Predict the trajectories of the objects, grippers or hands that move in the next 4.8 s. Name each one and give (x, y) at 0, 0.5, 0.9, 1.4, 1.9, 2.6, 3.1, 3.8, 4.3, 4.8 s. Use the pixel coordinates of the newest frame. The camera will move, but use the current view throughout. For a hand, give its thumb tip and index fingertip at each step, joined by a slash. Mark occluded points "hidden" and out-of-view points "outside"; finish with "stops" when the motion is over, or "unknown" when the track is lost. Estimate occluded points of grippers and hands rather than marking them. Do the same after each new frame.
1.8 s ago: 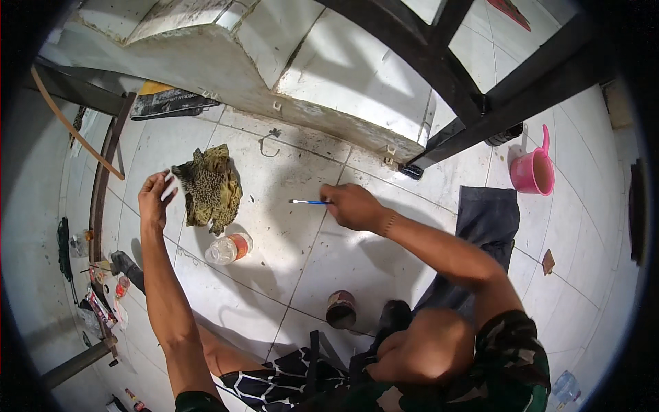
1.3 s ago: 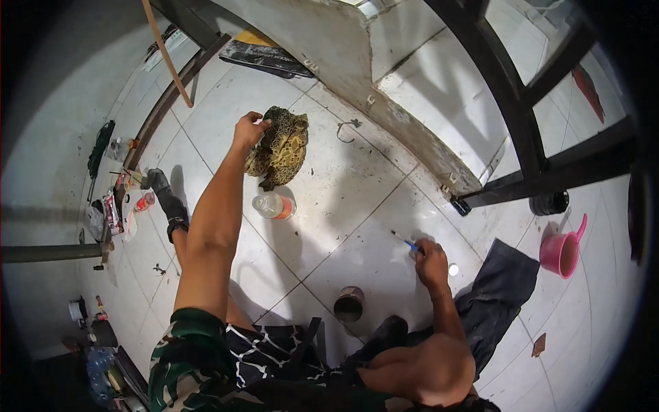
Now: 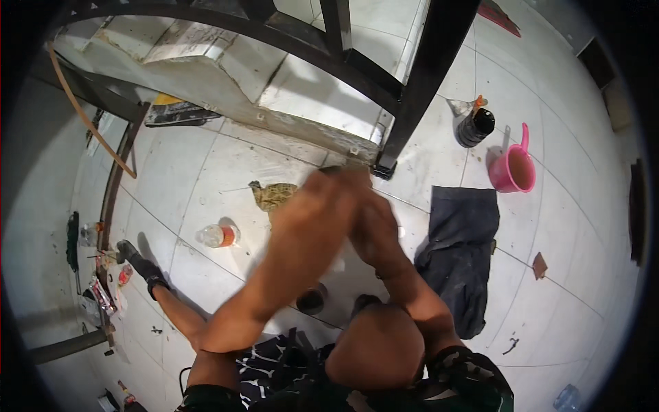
leopard-print rag: (280, 196) (433, 210) (416, 196) (412, 191) (414, 184) (400, 179) (411, 194) (333, 229) (324, 204) (323, 201)
left hand: (337, 211)/(348, 180) (413, 247)/(416, 221) (375, 256)/(378, 246) (374, 242)/(379, 235) (368, 233)/(371, 228) (327, 207)/(335, 208) (321, 212)/(330, 212) (324, 189)/(341, 182) (334, 167)/(342, 148) (333, 171)/(345, 153)
right hand: (360, 209)/(338, 197) (467, 132)/(471, 135) (411, 100)/(410, 95) (405, 119)/(401, 108) (392, 111)/(390, 102) (380, 117)/(377, 112) (415, 101)/(417, 99) (341, 176)/(350, 182) (351, 146)/(363, 150) (354, 146)/(370, 148)

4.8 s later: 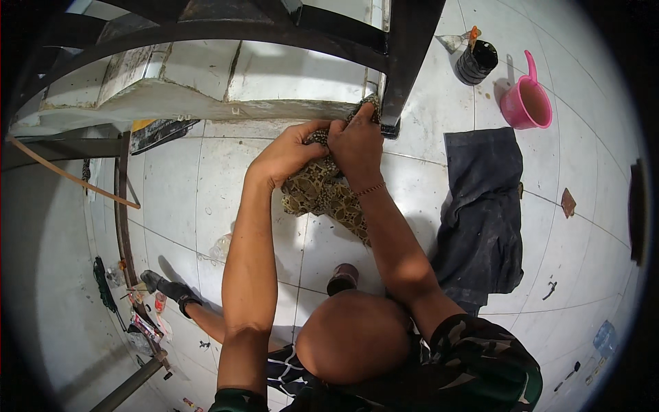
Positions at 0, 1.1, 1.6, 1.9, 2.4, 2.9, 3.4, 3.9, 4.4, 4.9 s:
leopard-print rag: (324, 185) (326, 185) (327, 181) (330, 182) (329, 189) (327, 189) (339, 208) (393, 199) (388, 197) (398, 191)
left hand: (325, 152)/(334, 127) (325, 151)/(334, 134) (325, 147)/(333, 131) (327, 148)/(336, 133) (325, 156)/(336, 144) (324, 154)/(335, 141) (348, 229)/(351, 203) (382, 206)/(387, 183) (372, 199)/(378, 184) (383, 191)/(388, 176)
right hand: (341, 117)/(360, 114) (341, 123)/(361, 118) (339, 117)/(357, 111) (343, 118)/(359, 112) (342, 125)/(358, 121) (338, 126)/(348, 122) (362, 203)/(367, 199) (409, 149)/(409, 140) (404, 146)/(400, 142) (410, 136)/(407, 132)

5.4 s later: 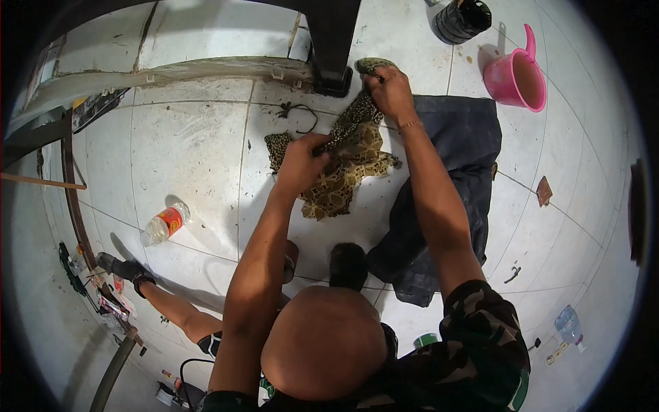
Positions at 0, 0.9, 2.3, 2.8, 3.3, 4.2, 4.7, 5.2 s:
leopard-print rag: (347, 152) (346, 155) (343, 152) (350, 140) (350, 133) (347, 190) (318, 201) (278, 219)
left hand: (326, 158)/(328, 141) (326, 158)/(327, 143) (328, 153)/(327, 138) (332, 149)/(332, 129) (325, 146)/(332, 122) (314, 209)/(319, 191) (294, 204)/(297, 189) (267, 228)/(267, 218)
right hand: (368, 79)/(372, 76) (366, 87)/(369, 87) (356, 70)/(360, 67) (375, 64)/(374, 63) (365, 62)/(361, 57) (388, 142)/(392, 145) (331, 141)/(340, 141) (252, 169)/(245, 161)

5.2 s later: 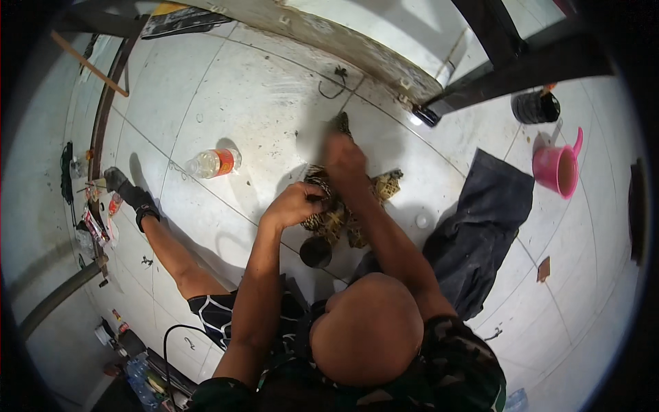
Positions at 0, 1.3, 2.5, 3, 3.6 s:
leopard-print rag: (335, 204) (180, 42) outside outside outside
left hand: (321, 208)/(322, 199) (89, 13)/(100, 6) outside outside outside
right hand: (331, 149)/(328, 138) (358, 102)/(356, 94) (310, 146)/(300, 127) stops

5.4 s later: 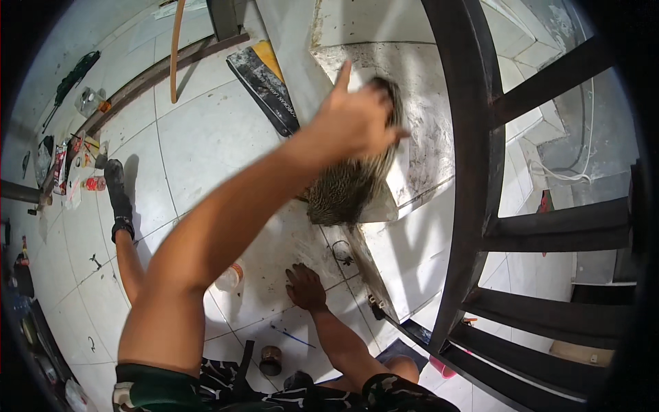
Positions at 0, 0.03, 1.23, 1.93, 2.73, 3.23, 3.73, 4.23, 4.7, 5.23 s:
leopard-print rag: (350, 175) (347, 163) (328, 126) (298, 82) (309, 72) (312, 78) (325, 61) (326, 44) (259, 9) outside
left hand: (404, 132)/(384, 105) (402, 118)/(382, 93) (381, 35)/(378, 26) (324, 31)/(335, 15) (328, 24)/(343, 11) (333, 24)/(340, 11) (340, 8)/outside outside outside outside

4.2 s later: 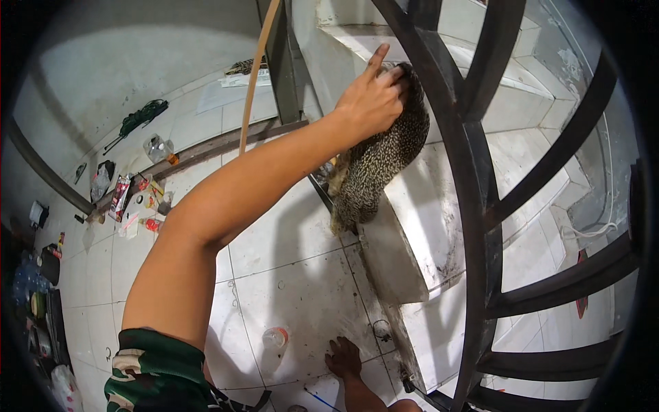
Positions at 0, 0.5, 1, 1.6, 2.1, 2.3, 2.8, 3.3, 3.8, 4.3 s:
leopard-print rag: (379, 154) (327, 118) (338, 98) (341, 103) (334, 99) (334, 103) (358, 151) (313, 149) (347, 117) (351, 128)
left hand: (393, 104)/(394, 93) (325, 25)/(331, 30) (364, 41)/(365, 44) (362, 43)/(362, 47) (355, 36)/(350, 39) (367, 41)/(363, 44) (361, 132)/(361, 126) (331, 25)/(336, 34) (404, 62)/(404, 57) (410, 60)/(408, 54)

